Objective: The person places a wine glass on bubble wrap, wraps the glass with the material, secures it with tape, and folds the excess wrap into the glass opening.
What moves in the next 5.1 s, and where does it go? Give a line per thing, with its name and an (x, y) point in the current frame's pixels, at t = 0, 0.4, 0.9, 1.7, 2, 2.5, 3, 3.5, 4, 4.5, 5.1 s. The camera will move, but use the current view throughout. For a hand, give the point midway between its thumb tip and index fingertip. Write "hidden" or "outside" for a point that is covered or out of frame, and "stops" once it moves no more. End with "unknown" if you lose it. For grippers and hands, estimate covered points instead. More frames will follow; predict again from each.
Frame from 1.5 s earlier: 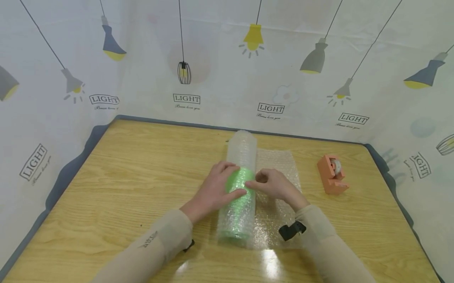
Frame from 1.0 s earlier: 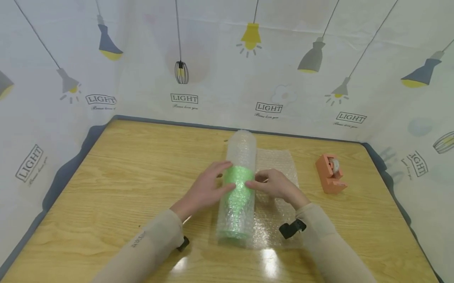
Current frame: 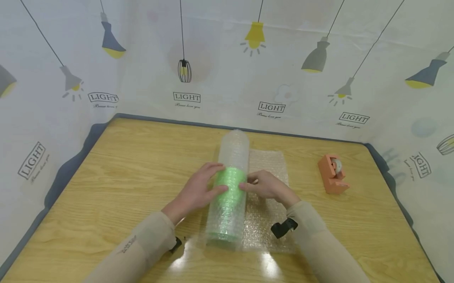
green glass: (230, 197) (231, 198) (233, 198) (239, 199) (241, 199) (242, 199) (240, 199) (235, 200) (239, 200) (242, 201) (247, 202)
bubble wrap sheet: (238, 196) (239, 197) (240, 197) (245, 197) (246, 197) (247, 197) (245, 197) (239, 196) (243, 197) (245, 197) (250, 197)
left hand: (228, 175) (232, 176) (235, 177) (247, 179) (249, 180) (244, 175) (236, 175) (233, 176) (241, 178) (247, 179) (254, 180)
right hand: (240, 182) (245, 182) (248, 184) (250, 184) (250, 184) (253, 183) (251, 184) (246, 183) (253, 185) stops

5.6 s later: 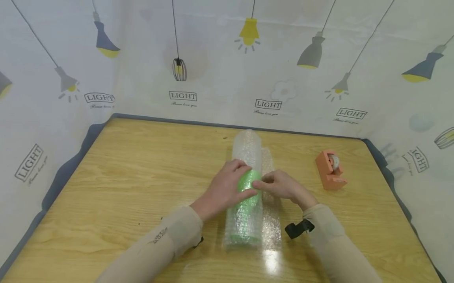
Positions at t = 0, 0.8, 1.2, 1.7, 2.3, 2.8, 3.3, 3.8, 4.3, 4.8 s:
green glass: (246, 200) (244, 199) (236, 199) (239, 199) (242, 199) (245, 200) (248, 201) (252, 200) (254, 200) (250, 200)
bubble wrap sheet: (248, 195) (246, 194) (238, 193) (240, 193) (242, 192) (245, 192) (248, 192) (252, 193) (254, 193) (250, 193)
left hand: (254, 178) (237, 176) (231, 176) (237, 177) (244, 178) (249, 179) (255, 180) (247, 176) (244, 177) (241, 178)
right hand: (254, 182) (254, 184) (246, 183) (250, 182) (256, 182) (259, 180) (257, 181) (261, 181) (265, 183) (260, 183)

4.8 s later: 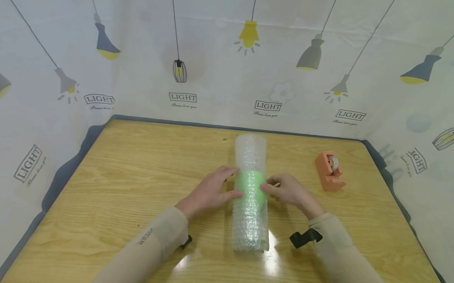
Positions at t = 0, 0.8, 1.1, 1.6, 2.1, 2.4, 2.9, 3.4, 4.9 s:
green glass: (250, 201) (239, 202) (241, 202) (245, 201) (249, 202) (250, 201) (247, 202) (240, 202) (251, 203)
bubble wrap sheet: (250, 194) (239, 194) (241, 194) (245, 193) (249, 194) (250, 194) (247, 194) (240, 194) (251, 194)
left hand: (241, 179) (234, 179) (237, 178) (245, 178) (252, 179) (249, 177) (238, 180) (233, 179) (256, 181)
right hand: (260, 184) (251, 185) (254, 184) (257, 179) (257, 180) (258, 179) (256, 179) (249, 180) (258, 182)

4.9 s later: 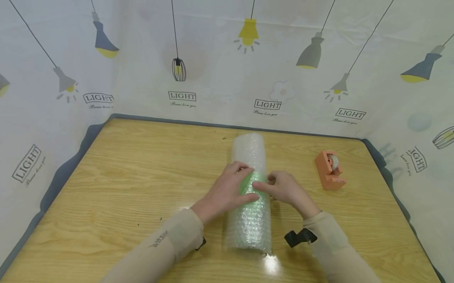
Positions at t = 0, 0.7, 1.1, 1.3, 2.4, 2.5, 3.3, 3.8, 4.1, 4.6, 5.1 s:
green glass: (250, 202) (253, 202) (255, 202) (256, 202) (242, 202) (243, 202) (250, 203) (253, 204) (254, 204) (252, 203) (240, 203)
bubble wrap sheet: (250, 193) (253, 194) (254, 194) (255, 195) (242, 194) (243, 194) (250, 195) (253, 196) (254, 196) (252, 195) (240, 195)
left hand: (256, 180) (247, 181) (247, 182) (248, 182) (241, 183) (242, 183) (255, 184) (258, 183) (251, 182) (249, 182) (242, 182)
right hand: (258, 182) (260, 182) (263, 183) (264, 184) (252, 187) (253, 186) (259, 185) (259, 188) (260, 188) (259, 186) (247, 186)

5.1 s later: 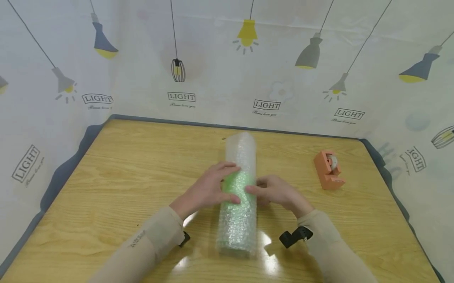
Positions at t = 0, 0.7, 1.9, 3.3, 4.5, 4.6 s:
left hand: (241, 182) (246, 184) (253, 185) stops
right hand: (247, 186) (251, 185) (262, 183) (331, 173) (327, 177) (327, 177)

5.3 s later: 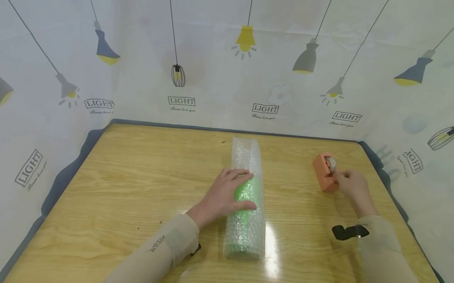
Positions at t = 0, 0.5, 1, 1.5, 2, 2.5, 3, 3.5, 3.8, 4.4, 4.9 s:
right hand: (331, 172) (330, 175) (339, 182) (337, 183) (336, 185) (334, 185) (331, 190) (332, 191) (333, 191) stops

